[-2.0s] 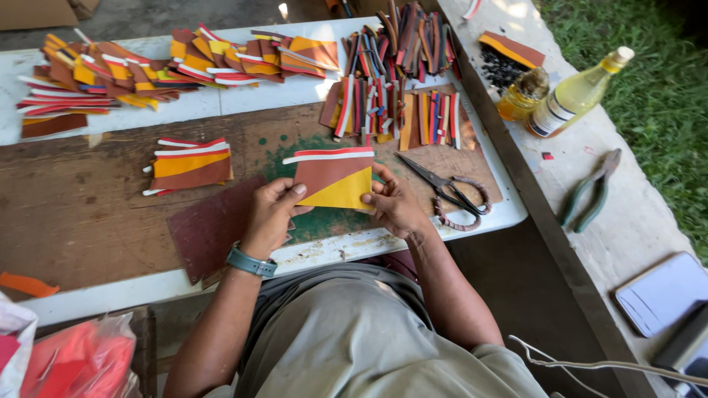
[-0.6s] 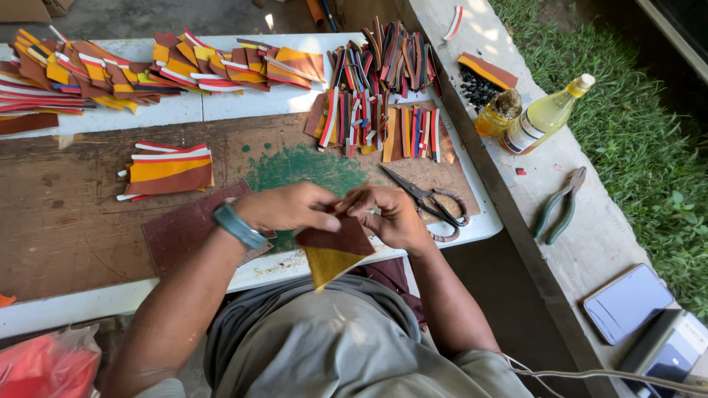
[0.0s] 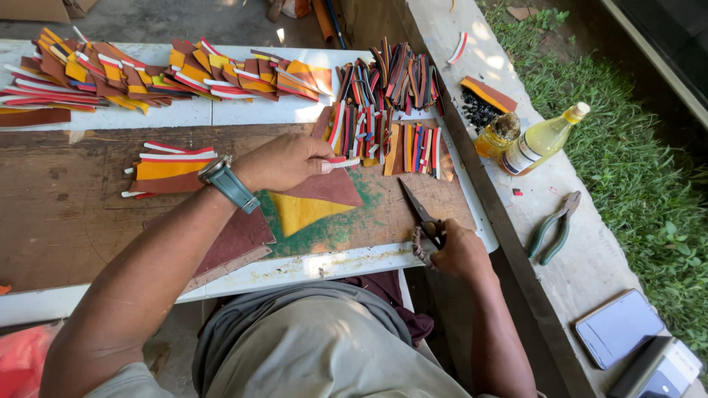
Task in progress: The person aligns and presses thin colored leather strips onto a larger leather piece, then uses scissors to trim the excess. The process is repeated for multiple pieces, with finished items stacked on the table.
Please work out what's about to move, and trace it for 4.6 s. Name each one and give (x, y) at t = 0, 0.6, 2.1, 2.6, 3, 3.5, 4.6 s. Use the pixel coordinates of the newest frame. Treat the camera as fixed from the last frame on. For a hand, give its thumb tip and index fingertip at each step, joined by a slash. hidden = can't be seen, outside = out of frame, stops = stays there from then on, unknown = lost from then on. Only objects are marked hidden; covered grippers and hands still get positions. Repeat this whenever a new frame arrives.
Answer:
brown and yellow diagonal leather piece with red-white trim: (314, 199) (323, 208) (313, 200) (313, 193) (317, 174) (251, 137) (175, 170)
scissors with wrapped handles: (426, 223) (371, 218) (376, 214) (402, 208) (428, 216) stops
left hand: (330, 171)/(334, 163) (346, 174)/(343, 171) (336, 170)/(330, 172) (298, 191)/(277, 169) (303, 177)/(289, 167) (228, 138)/(211, 124) (312, 162)/(306, 155)
right hand: (438, 254)/(442, 231) (353, 246)/(354, 240) (361, 223)/(366, 228) (414, 228)/(418, 206) (351, 206)/(364, 174) (363, 202)/(375, 178) (347, 184)/(357, 162)

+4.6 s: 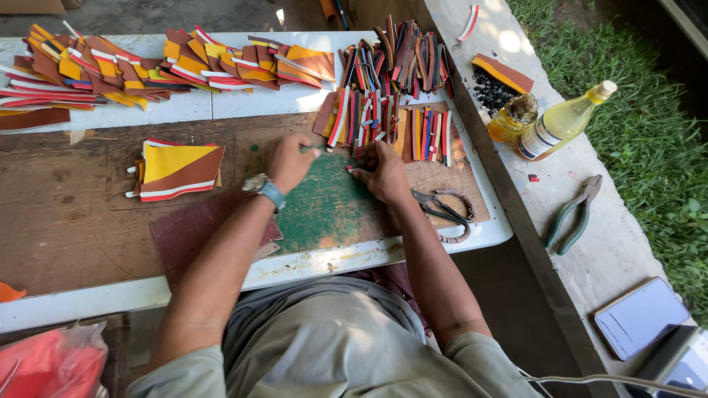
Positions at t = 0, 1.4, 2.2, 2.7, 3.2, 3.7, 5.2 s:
brown and orange-yellow leather piece: (326, 115) (326, 115) (321, 78) (314, 198) (313, 194) (292, 199) (287, 201)
red and white leather strip: (340, 117) (340, 117) hidden hidden (339, 186) (394, 159) (315, 192)
left hand: (318, 153)/(311, 146) (355, 168)/(351, 168) (299, 101)/(298, 101) (315, 171)/(317, 135) (313, 177)/(309, 166) (298, 194)/(284, 155) (299, 208)/(298, 176)
right hand: (355, 175)/(365, 151) (406, 192)/(397, 174) (361, 151)/(350, 131) (346, 169)/(329, 180) (332, 186)/(336, 180) (383, 156)/(382, 165) (316, 205)/(318, 201)

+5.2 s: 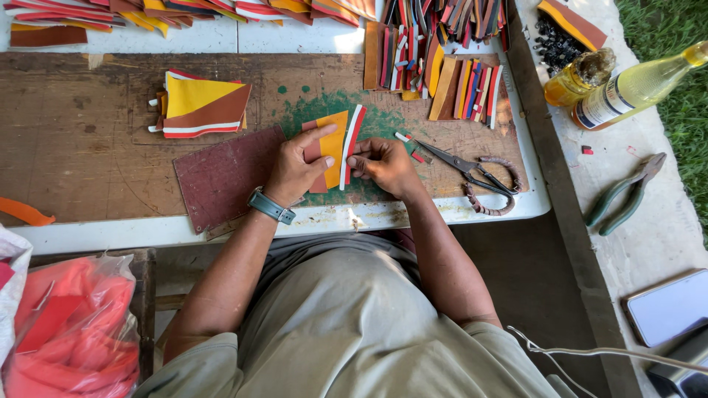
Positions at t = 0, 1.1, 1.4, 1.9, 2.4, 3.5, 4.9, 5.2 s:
brown and orange-yellow leather piece: (326, 149) (328, 151) (330, 150) (342, 158) (342, 159) (340, 181) (343, 177) (343, 184)
red and white leather strip: (351, 145) (350, 147) (356, 145) (366, 154) (364, 154) (361, 188) (359, 174) (365, 179)
left hand: (332, 161)/(334, 127) (333, 164)/(336, 131) (340, 163)/(333, 137) (349, 172)/(332, 145) (348, 170)/(331, 146) (345, 166)/(350, 148) (350, 162)/(344, 141) (353, 165)/(350, 154)
right hand: (349, 160)/(350, 156) (348, 162)/(350, 158) (353, 162)/(355, 159) (362, 169)/(363, 166) (361, 166)/(364, 169) (369, 169)/(367, 163) (357, 166)/(363, 166) (365, 162)/(371, 163)

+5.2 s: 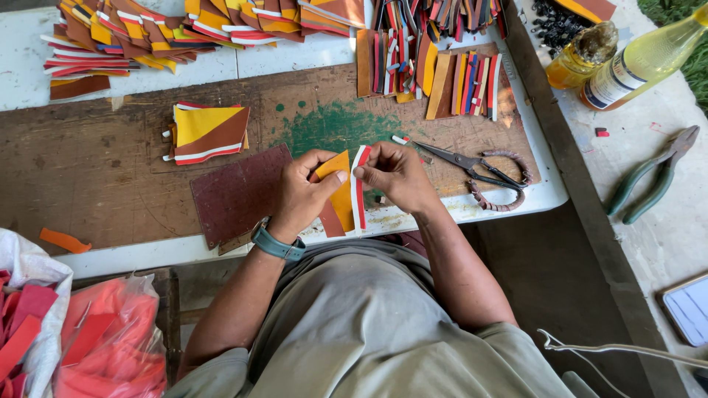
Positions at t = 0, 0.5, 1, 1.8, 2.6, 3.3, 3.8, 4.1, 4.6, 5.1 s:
brown and orange-yellow leather piece: (335, 193) (336, 195) (337, 209) (341, 204) (349, 185) (343, 176) (334, 155) (341, 171) (341, 161) (341, 162)
red and white leather strip: (357, 187) (356, 189) (355, 197) (359, 193) (365, 173) (369, 170) (359, 147) (366, 166) (369, 157) (368, 157)
left hand: (345, 174)/(342, 163) (345, 174)/(342, 163) (345, 174)/(345, 173) (343, 170)/(346, 168) (349, 153)/(349, 151) (352, 172)/(341, 153) (348, 173)/(353, 158) (344, 192)/(353, 187) (350, 181)/(350, 155) (350, 180)/(343, 156)
right hand: (358, 170)/(364, 170) (355, 175)/(362, 173) (357, 180)/(357, 165) (358, 168)/(357, 165) (362, 176)/(363, 156) (370, 169)/(372, 175) (364, 170)/(364, 168) (377, 190)/(369, 189) (368, 181)/(367, 184) (362, 180)/(366, 184)

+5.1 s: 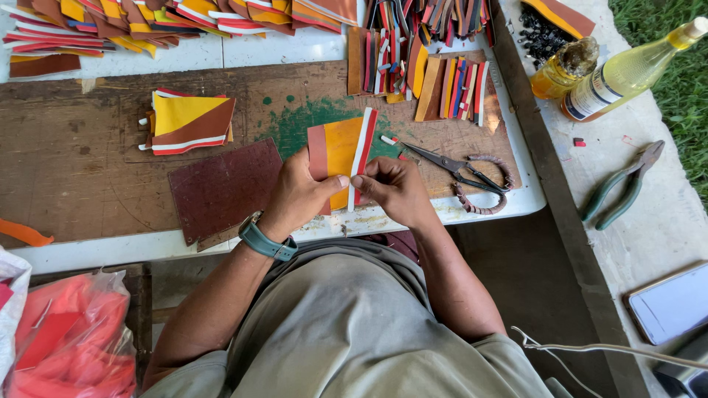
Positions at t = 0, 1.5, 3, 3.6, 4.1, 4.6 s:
scissors with wrapped handles: (457, 168) (457, 168) (457, 168) (457, 168) (465, 166) (472, 183)
brown and orange-yellow leather piece: (334, 160) (340, 145) (370, 166) (354, 188) (380, 197) (359, 165)
red and white leather strip: (362, 156) (370, 140) (397, 166) (381, 191) (371, 171) (369, 129)
left hand: (343, 178)/(336, 154) (351, 196)/(353, 149) (374, 165)/(375, 145) (356, 158)/(366, 159) (383, 183)/(378, 185) (373, 132)/(372, 132)
right hand: (355, 179)/(359, 184) (368, 194)/(367, 182) (397, 165)/(392, 169) (395, 168)/(390, 162) (458, 184)/(465, 157) (460, 209)/(472, 197)

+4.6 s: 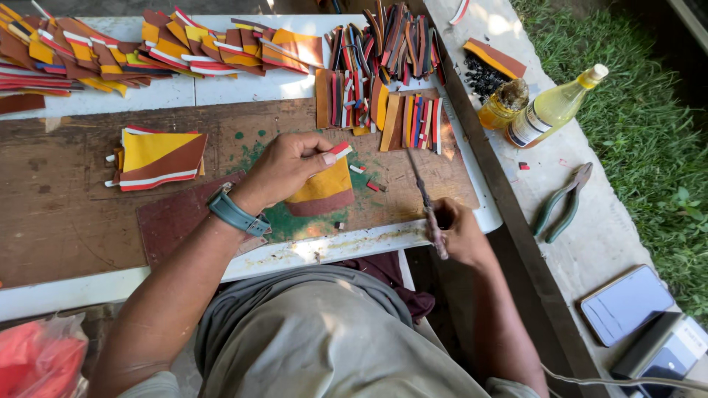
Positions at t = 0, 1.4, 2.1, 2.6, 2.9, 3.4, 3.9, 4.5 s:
scissors with wrapped handles: (428, 206) (371, 205) (369, 205) (368, 203) (366, 202) (408, 179) (405, 180) (426, 189)
brown and orange-yellow leather piece: (323, 188) (334, 196) (332, 196) (332, 194) (331, 192) (306, 178) (321, 185) (300, 140)
red and white leather strip: (332, 155) (349, 158) (348, 157) (346, 155) (345, 154) (301, 193) (311, 203) (293, 163)
left hand: (335, 157)/(335, 158) (350, 158)/(349, 158) (347, 157)/(346, 156) (345, 156)/(343, 159) (344, 155)/(341, 159) (321, 204)/(318, 194) (303, 172)/(293, 157) (273, 127)/(264, 105)
right hand: (417, 227)/(427, 216) (341, 210)/(346, 213) (346, 210)/(345, 211) (344, 209)/(348, 215) (342, 207)/(346, 213) (409, 195)/(416, 185) (382, 188)/(391, 168) (367, 192)/(365, 182)

